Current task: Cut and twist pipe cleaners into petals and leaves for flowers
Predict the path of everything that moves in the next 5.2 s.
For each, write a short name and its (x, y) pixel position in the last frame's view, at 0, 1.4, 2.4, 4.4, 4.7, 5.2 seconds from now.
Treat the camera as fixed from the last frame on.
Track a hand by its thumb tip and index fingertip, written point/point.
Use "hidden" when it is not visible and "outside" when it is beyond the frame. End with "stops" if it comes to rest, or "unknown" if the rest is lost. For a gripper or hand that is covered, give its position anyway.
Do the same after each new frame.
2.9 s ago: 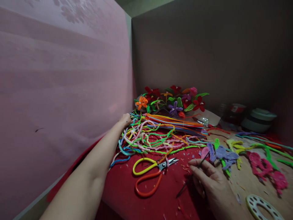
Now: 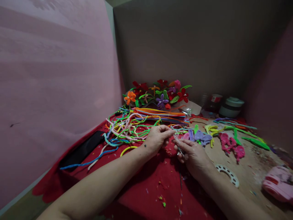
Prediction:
white flower stamen bundle: (178, 144) (175, 143) (166, 150) (165, 160) stops
thin dark stem wire: (180, 173) (182, 174) (182, 164) hidden hidden hidden
lime green pipe cleaner: hidden hidden hidden (121, 105) (116, 107) (126, 100)
left hand: (176, 130)/(172, 136) (173, 129)/(170, 135) (175, 145)/(167, 147) (118, 102)/(116, 103) (106, 112)/(105, 110) (118, 101)/(117, 104)
right hand: (175, 140)/(174, 142) (175, 140)/(174, 145) (187, 135)/(183, 137) (171, 150)/(169, 151) (171, 150)/(169, 151) (173, 144)/(170, 152)

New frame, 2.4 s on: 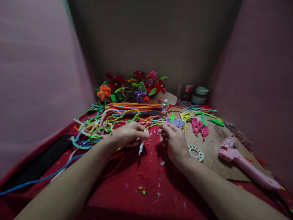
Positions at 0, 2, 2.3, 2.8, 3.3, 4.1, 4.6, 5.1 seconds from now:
white flower stamen bundle: (143, 143) (144, 153) stops
lime green pipe cleaner: hidden (92, 102) (85, 106) (95, 96) (161, 112) (176, 114) (166, 130) (172, 130)
left hand: (151, 137)/(144, 140) (87, 99)/(85, 100) (71, 113)/(69, 110) (82, 97)/(82, 101) (147, 128)/(146, 132) (154, 137)/(154, 137) (147, 159)/(143, 157) (151, 163)/(145, 162)
right hand: (161, 125)/(159, 128) (148, 142)/(147, 144) (148, 142)/(146, 143) (148, 136)/(147, 144) (168, 114)/(164, 115) (166, 116)/(166, 119) (179, 107)/(178, 109) (183, 108)/(182, 107)

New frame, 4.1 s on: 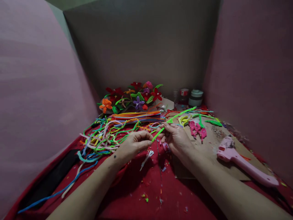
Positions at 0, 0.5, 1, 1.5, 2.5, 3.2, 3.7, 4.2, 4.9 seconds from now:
lime green pipe cleaner: (171, 120) (163, 137) (169, 136) (170, 121) (154, 142) (157, 136) (155, 140) (154, 138) (155, 142)
lime green pipe cleaner: hidden hidden hidden hidden (98, 110) (158, 118) (159, 134) (157, 136) (156, 139)
left hand: (153, 145)/(153, 144) (148, 166)/(144, 165) (151, 169)/(146, 169) (149, 151)/(147, 153) (100, 116)/(99, 119) (148, 129)/(147, 130) (154, 138)/(152, 135) (153, 142)/(156, 137) (101, 127)/(99, 128)
right hand: (162, 124)/(162, 126) (173, 114)/(173, 115) (177, 114)/(176, 113) (153, 133)/(153, 133) (150, 142)/(151, 148) (153, 136)/(150, 133) (152, 137)/(151, 144) (153, 139)/(153, 148) (153, 139)/(156, 152)

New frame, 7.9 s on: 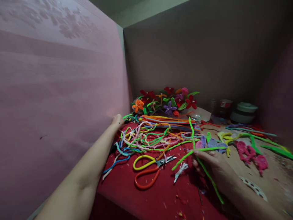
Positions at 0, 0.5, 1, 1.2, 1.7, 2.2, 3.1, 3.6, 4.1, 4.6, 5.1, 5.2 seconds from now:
thin dark stem wire: (199, 188) (199, 187) (200, 191) (200, 192) (201, 193) (200, 193) (202, 197) (204, 199) stops
green pipe cleaner: (162, 137) (162, 137) (162, 137) (162, 137) (162, 137) (162, 137) (160, 138) (157, 126) (160, 133) (156, 131) (162, 119) (173, 116)
dark green pipe cleaner: (125, 109) (122, 110) (116, 103) (115, 99) (126, 102) (123, 113) hidden hidden hidden hidden hidden hidden
light green pipe cleaner: (121, 103) (119, 102) (106, 95) (101, 90) (117, 94) (119, 109) hidden hidden hidden hidden hidden hidden
right hand: (193, 151)/(197, 163) (192, 151)/(195, 165) (192, 151)/(196, 166) (192, 151)/(195, 166) (193, 151)/(196, 166) (193, 150)/(196, 162) (193, 151)/(196, 163) (193, 151)/(197, 164) (193, 151)/(196, 162) (193, 152)/(197, 163) (193, 149)/(201, 159) (193, 148)/(201, 158)

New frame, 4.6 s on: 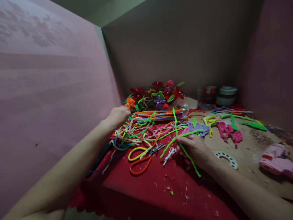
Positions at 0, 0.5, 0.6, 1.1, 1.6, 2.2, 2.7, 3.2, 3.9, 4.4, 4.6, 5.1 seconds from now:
thin dark stem wire: (185, 174) (185, 173) (186, 175) (185, 168) (184, 161) (183, 162) (183, 170) (183, 170) (183, 172) (182, 171) (183, 171) (184, 176)
lime green pipe cleaner: (179, 142) (180, 141) (180, 141) (171, 153) (175, 144) (174, 143) (173, 146) (171, 146) (172, 147) (172, 146) (172, 147) (172, 149)
lime green pipe cleaner: (181, 136) (183, 135) (182, 134) (170, 141) (174, 140) stops
green pipe cleaner: (146, 125) (148, 113) (157, 109) (186, 124) (199, 119) (192, 121) (183, 142) (180, 145) (181, 146) (179, 145) (178, 145) (183, 149)
dark green pipe cleaner: hidden hidden hidden hidden hidden hidden hidden hidden hidden (124, 116) (117, 105) (150, 95)
left hand: (127, 112)/(128, 114) (131, 114)/(130, 114) (140, 118)/(138, 119) (173, 134)/(169, 136) (173, 139)/(165, 144) (167, 137)/(169, 140) (125, 117)/(123, 118) (121, 116)/(120, 117) (119, 119)/(117, 117) (121, 119)/(122, 118) (115, 110)/(116, 108) (145, 109)/(146, 108)
right hand: (176, 138)/(180, 147) (177, 136)/(184, 143) (177, 135)/(184, 142) (181, 129)/(177, 132) (189, 120)/(188, 123) (191, 119)/(191, 120) (183, 131)/(181, 131) (180, 134)/(178, 135) (180, 134)/(178, 135) (179, 135)/(177, 135) (180, 137)/(176, 134) (179, 134)/(176, 131)

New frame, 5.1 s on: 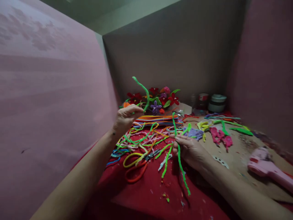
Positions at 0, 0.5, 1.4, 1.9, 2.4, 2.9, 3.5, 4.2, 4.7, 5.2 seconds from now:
thin dark stem wire: (180, 180) (183, 176) (183, 178) (182, 179) (182, 178) (182, 178) (181, 167) hidden hidden (180, 173)
lime green pipe cleaner: (168, 154) (171, 154) (170, 156) (168, 161) (169, 160) (169, 158) (171, 153) (167, 165) (167, 165) (169, 155)
lime green pipe cleaner: (169, 145) (170, 146) (167, 147) (164, 152) (187, 133) (186, 133) (170, 146) (178, 140) (174, 144) (169, 146)
green pipe cleaner: (179, 153) (184, 157) (184, 154) (182, 153) (183, 154) (185, 154) (191, 146) (170, 159) (164, 155) (176, 139)
dark green pipe cleaner: (147, 101) (173, 126) (172, 134) (172, 134) (178, 138) (179, 142) (191, 131) (162, 150) (158, 152) (172, 134)
left hand: (142, 114)/(143, 113) (176, 137)/(176, 138) (175, 136)/(174, 136) (174, 136)/(173, 137) (175, 141)/(173, 140) (173, 144)/(174, 143) (160, 130)/(164, 126) (161, 122)/(161, 128) (143, 116)/(143, 120) (165, 128)/(164, 129)
right hand: (175, 139)/(172, 135) (180, 137)/(180, 139) (175, 135)/(173, 136) (174, 142)/(173, 140) (176, 145)/(176, 144) (173, 138)/(174, 141) (181, 131)/(181, 135) (164, 153)/(165, 159) (162, 155)/(164, 161) (175, 137)/(176, 143)

